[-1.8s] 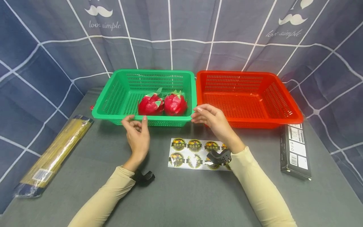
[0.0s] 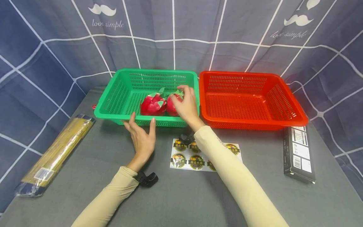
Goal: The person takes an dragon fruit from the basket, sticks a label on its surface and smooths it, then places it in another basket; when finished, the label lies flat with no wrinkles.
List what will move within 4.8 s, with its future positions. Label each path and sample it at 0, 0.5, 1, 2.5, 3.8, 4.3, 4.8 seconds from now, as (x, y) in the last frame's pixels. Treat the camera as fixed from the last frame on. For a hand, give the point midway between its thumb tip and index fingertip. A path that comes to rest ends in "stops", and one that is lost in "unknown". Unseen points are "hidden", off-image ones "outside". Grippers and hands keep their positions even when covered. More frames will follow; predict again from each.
right hand: (174, 90) (170, 96) (169, 99) (166, 98) (170, 90) (175, 91) (184, 98)

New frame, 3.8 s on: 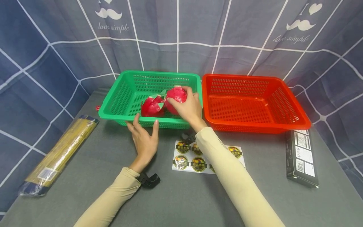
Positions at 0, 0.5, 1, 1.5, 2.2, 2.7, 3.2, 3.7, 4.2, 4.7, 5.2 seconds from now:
pink dragon fruit with green leaves: (176, 100) (178, 101) (183, 106) (194, 117) (204, 144) (210, 169) (212, 181) (211, 183) stops
right hand: (174, 92) (179, 92) (188, 100) (199, 113) (210, 146) (214, 174) (216, 183) (213, 186) (218, 184) (222, 171) (212, 142)

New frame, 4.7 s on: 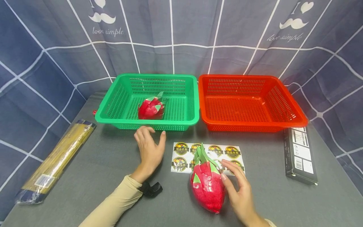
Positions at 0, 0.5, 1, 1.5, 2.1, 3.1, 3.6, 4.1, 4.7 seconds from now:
round black and gold sticker: (181, 149) (181, 149) (181, 149) (181, 149) (181, 149) (180, 148) (181, 149) (210, 178) (219, 202)
left hand: (158, 133) (182, 152) (182, 155) (182, 155) (182, 155) (182, 154) (182, 154) (182, 152) (196, 172)
right hand: (220, 172) (209, 143) (182, 136) (182, 139) (183, 143) (183, 147) (180, 147) (206, 176) (218, 199)

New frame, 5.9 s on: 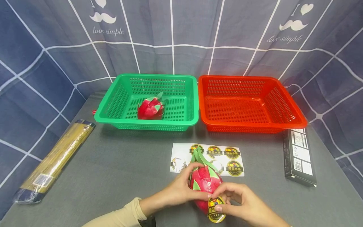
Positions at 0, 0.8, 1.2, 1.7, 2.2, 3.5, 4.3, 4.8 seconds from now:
pink dragon fruit with green leaves: (206, 185) (200, 166) (199, 164) (198, 164) (200, 164) (202, 163) stops
round black and gold sticker: (216, 210) (217, 179) (211, 173) (209, 170) (209, 171) (215, 172) stops
left hand: (208, 182) (194, 159) (193, 156) (194, 157) (194, 157) (195, 163) stops
right hand: (216, 207) (219, 173) (211, 166) (208, 164) (209, 161) (211, 160) (215, 157) (209, 163)

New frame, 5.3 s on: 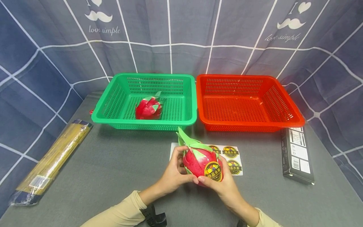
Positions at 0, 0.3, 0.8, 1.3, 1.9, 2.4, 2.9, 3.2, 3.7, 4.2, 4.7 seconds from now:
pink dragon fruit with green leaves: (202, 163) (202, 163) (203, 169) (204, 179) (207, 180) (224, 178) (245, 134) (242, 109) (225, 100) (217, 106) (216, 108)
round black and gold sticker: (213, 172) (213, 173) (212, 181) (212, 193) (213, 194) (232, 193) (254, 149) (249, 118) (225, 103) (217, 110) (216, 112)
left hand: (193, 164) (193, 164) (196, 166) (200, 172) (200, 172) (196, 162) (201, 129) (208, 119) stops
right hand: (204, 167) (205, 167) (208, 159) (207, 173) (208, 174) (225, 172) (249, 131) (245, 103) (224, 94) (216, 102) (213, 105)

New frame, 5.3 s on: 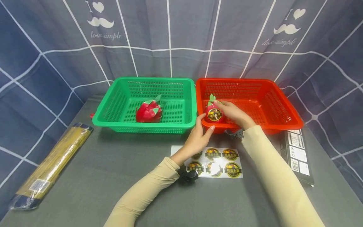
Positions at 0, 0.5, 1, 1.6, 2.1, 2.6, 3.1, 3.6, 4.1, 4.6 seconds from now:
left hand: (209, 120) (204, 129) (159, 133) (120, 123) stops
right hand: (215, 102) (221, 101) (211, 122) (175, 147) (149, 131) (143, 95) (144, 92) (152, 101) (151, 106) (148, 104)

